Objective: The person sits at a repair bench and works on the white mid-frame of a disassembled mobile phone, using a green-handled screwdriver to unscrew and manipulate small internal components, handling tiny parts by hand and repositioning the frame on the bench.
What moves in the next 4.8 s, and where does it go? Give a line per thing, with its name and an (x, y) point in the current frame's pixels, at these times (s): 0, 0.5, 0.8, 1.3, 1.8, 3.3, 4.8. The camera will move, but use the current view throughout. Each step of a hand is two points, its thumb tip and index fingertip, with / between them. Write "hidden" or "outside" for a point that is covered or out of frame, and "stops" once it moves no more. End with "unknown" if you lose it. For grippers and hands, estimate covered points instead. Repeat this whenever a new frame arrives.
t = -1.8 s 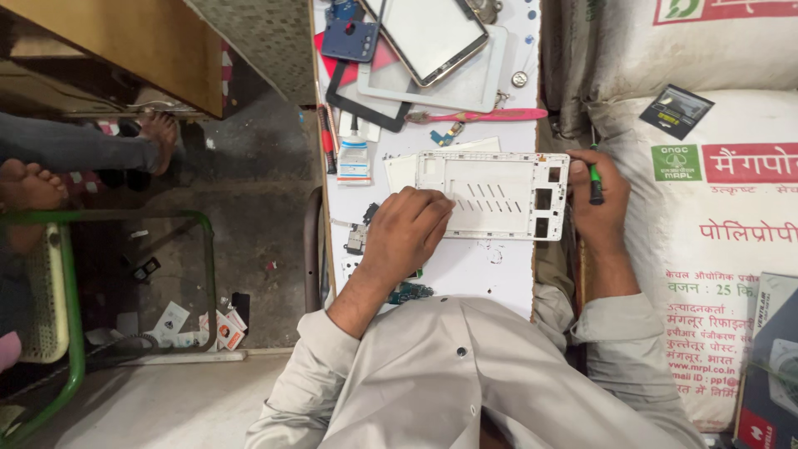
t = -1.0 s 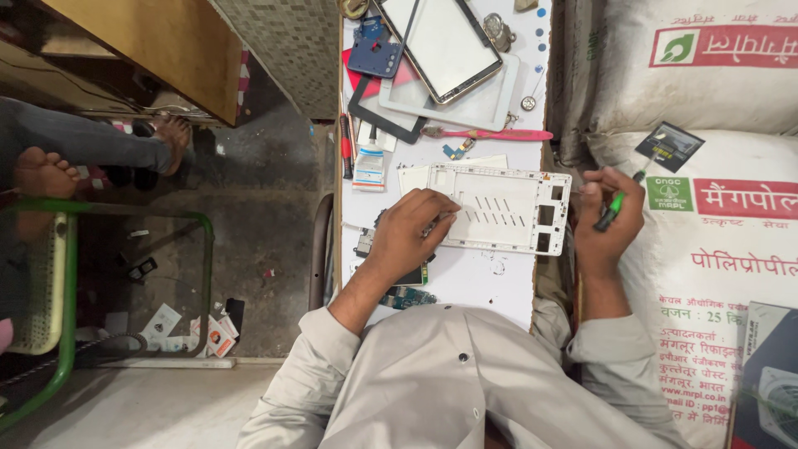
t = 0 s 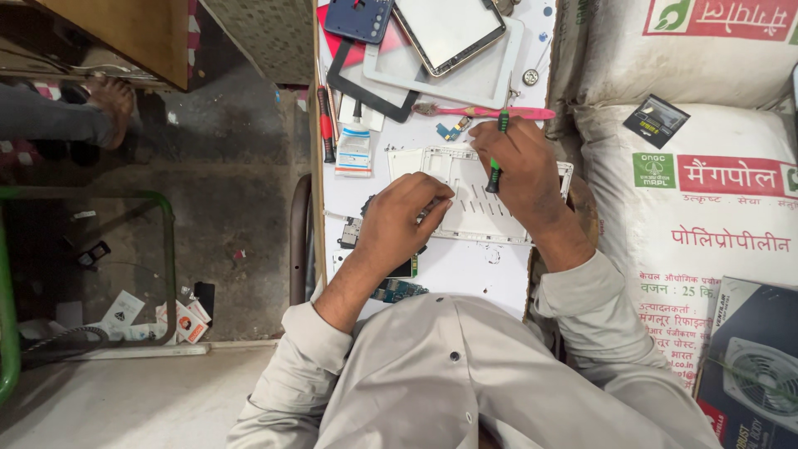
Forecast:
green-handled screwdriver: (497, 152) (494, 135) (490, 131) (480, 130) (483, 118) (603, 204) (578, 225)
right hand: (480, 149)/(480, 145) (475, 137)/(475, 134) (469, 137)/(477, 131) (476, 136)/(469, 134) (468, 131)/(470, 125) (575, 181)/(585, 174) (550, 209)/(573, 191)

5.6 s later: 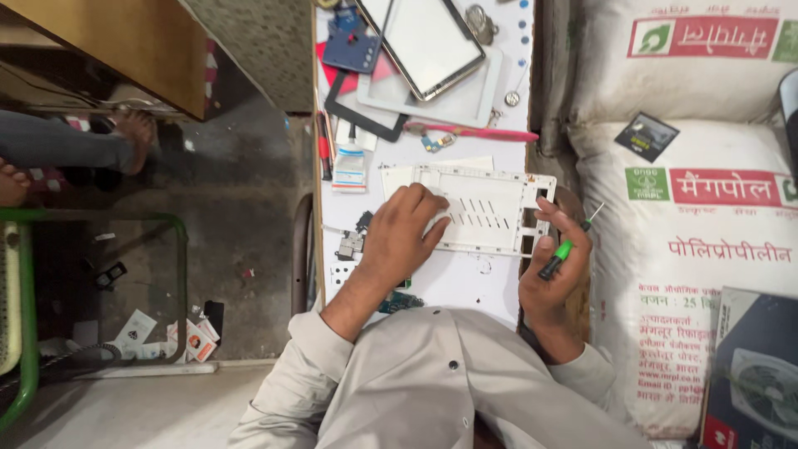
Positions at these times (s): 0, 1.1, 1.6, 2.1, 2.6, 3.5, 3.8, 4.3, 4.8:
green-handled screwdriver: (565, 248) (622, 240) (489, 188) (458, 148) (492, 172) (523, 222) (523, 227) (525, 251) (527, 269)
small blue circuit board: (438, 142) (438, 142) (438, 142) (429, 142) (443, 180) (460, 228) (463, 231) (469, 230) (474, 228)
left hand: (444, 223)/(443, 207) outside (460, 436)/(445, 418) (457, 337)/(435, 328) (410, 236)/(395, 208) (442, 239)/(435, 217) (448, 241)/(441, 224) (449, 237)/(440, 226) (455, 238)/(449, 230)
right hand: (544, 239)/(556, 217) (606, 217)/(607, 216) (481, 182)/(472, 174) (454, 144)/(441, 143) (454, 183)/(461, 173) (479, 232)/(493, 213) (478, 236)/(497, 217) (477, 244)/(504, 234) (479, 249)/(506, 245)

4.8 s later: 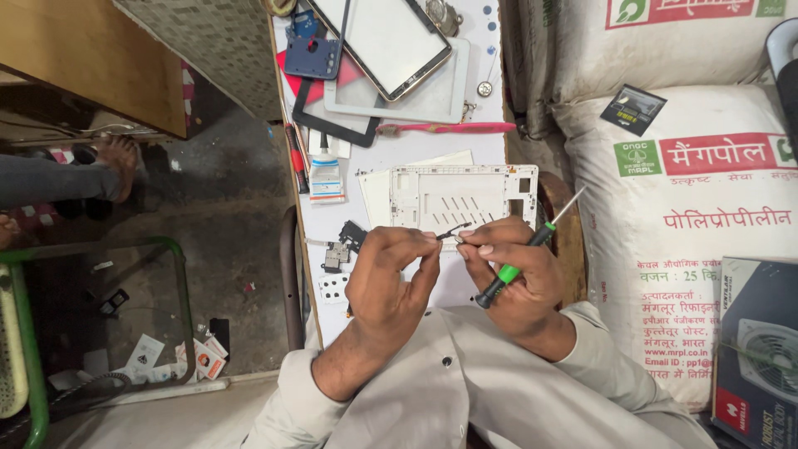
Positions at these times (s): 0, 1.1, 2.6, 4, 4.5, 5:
green-handled screwdriver: (512, 268) (510, 230) (490, 173) (477, 165) (474, 167) (469, 172)
small blue circuit board: (454, 231) (463, 219) (433, 136) (437, 144) stops
left hand: (435, 243)/(425, 238) (450, 238)/(445, 228) (425, 150)/(425, 132) (435, 150)/(433, 128) stops
right hand: (462, 252)/(488, 246) (465, 223)/(488, 212) (464, 158)/(463, 140) (446, 156)/(457, 142) (444, 157)/(452, 143) (441, 159)/(448, 144)

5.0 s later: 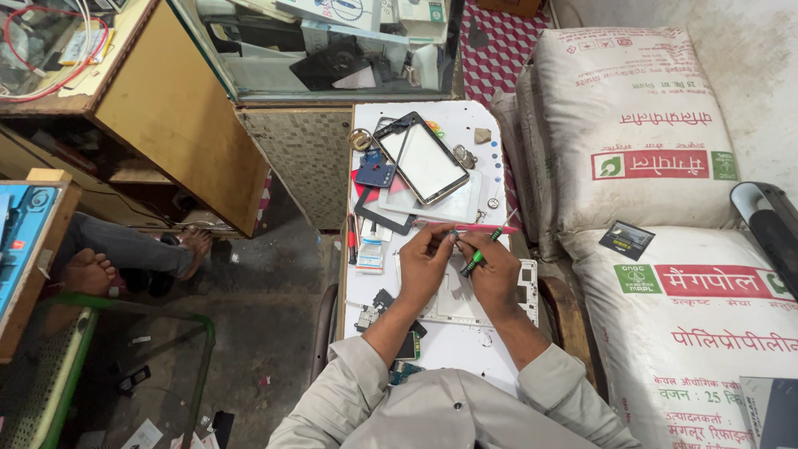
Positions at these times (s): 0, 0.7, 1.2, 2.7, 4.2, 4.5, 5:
green-handled screwdriver: (480, 254) (471, 253) (473, 249) (491, 251) (495, 256) (492, 257) (500, 256)
tiny phone component: hidden hidden hidden hidden (473, 239) (464, 241) (447, 235)
right hand: (459, 244)/(464, 232) (456, 242)/(459, 231) (455, 238)/(459, 230) (475, 238)/(472, 231) (477, 245)/(477, 238) (473, 244)/(474, 242) (490, 247)/(480, 230)

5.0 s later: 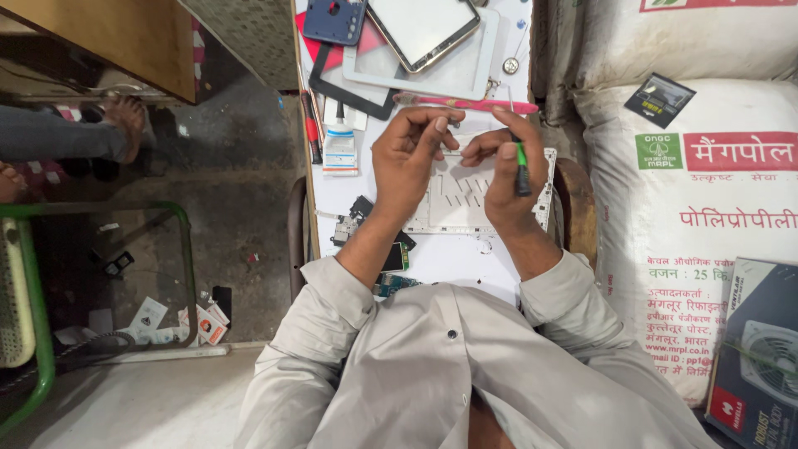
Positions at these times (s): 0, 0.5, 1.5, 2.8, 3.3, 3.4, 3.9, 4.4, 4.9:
green-handled screwdriver: (520, 157) (500, 177) (498, 161) stops
tiny phone component: (446, 121) (440, 114) (444, 103) stops
left hand: (441, 123)/(445, 118) (436, 119)/(439, 97) (441, 110)/(440, 98) stops
right hand: (509, 147)/(494, 116) (488, 166)/(473, 139) (482, 147)/(471, 122) (487, 145)/(474, 125) (486, 143)/(475, 123) (488, 141)/(476, 122) (486, 140)/(473, 123) (486, 139)/(471, 124) (478, 136)/(473, 124)

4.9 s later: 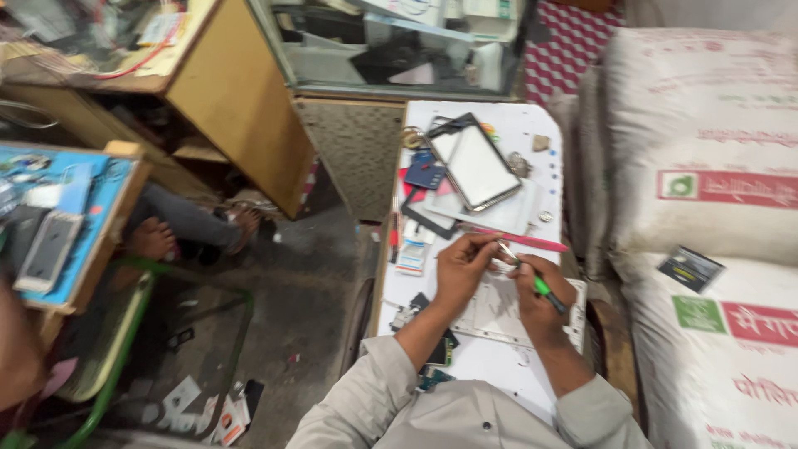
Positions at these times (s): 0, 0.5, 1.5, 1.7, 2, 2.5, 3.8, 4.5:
green-handled screwdriver: (540, 284) (540, 282) (538, 283) (538, 286) (537, 284) (534, 286) (528, 293) (525, 293)
tiny phone component: (499, 241) (499, 240) (500, 240) (498, 242) (497, 244) (495, 244) (481, 248) (481, 249)
left hand: (493, 244)/(498, 237) (495, 242)/(499, 237) (496, 245)/(499, 239) (494, 245)/(496, 242) (494, 246)/(496, 243) (492, 246)/(493, 243) (479, 253)/(480, 250) (479, 253)/(478, 250)
right hand: (522, 265)/(519, 257) (524, 263)/(521, 254) (522, 265)/(519, 256) (522, 267)/(518, 257) (521, 266)/(517, 256) (518, 270)/(515, 259) (512, 279)/(524, 264) (508, 282)/(518, 266)

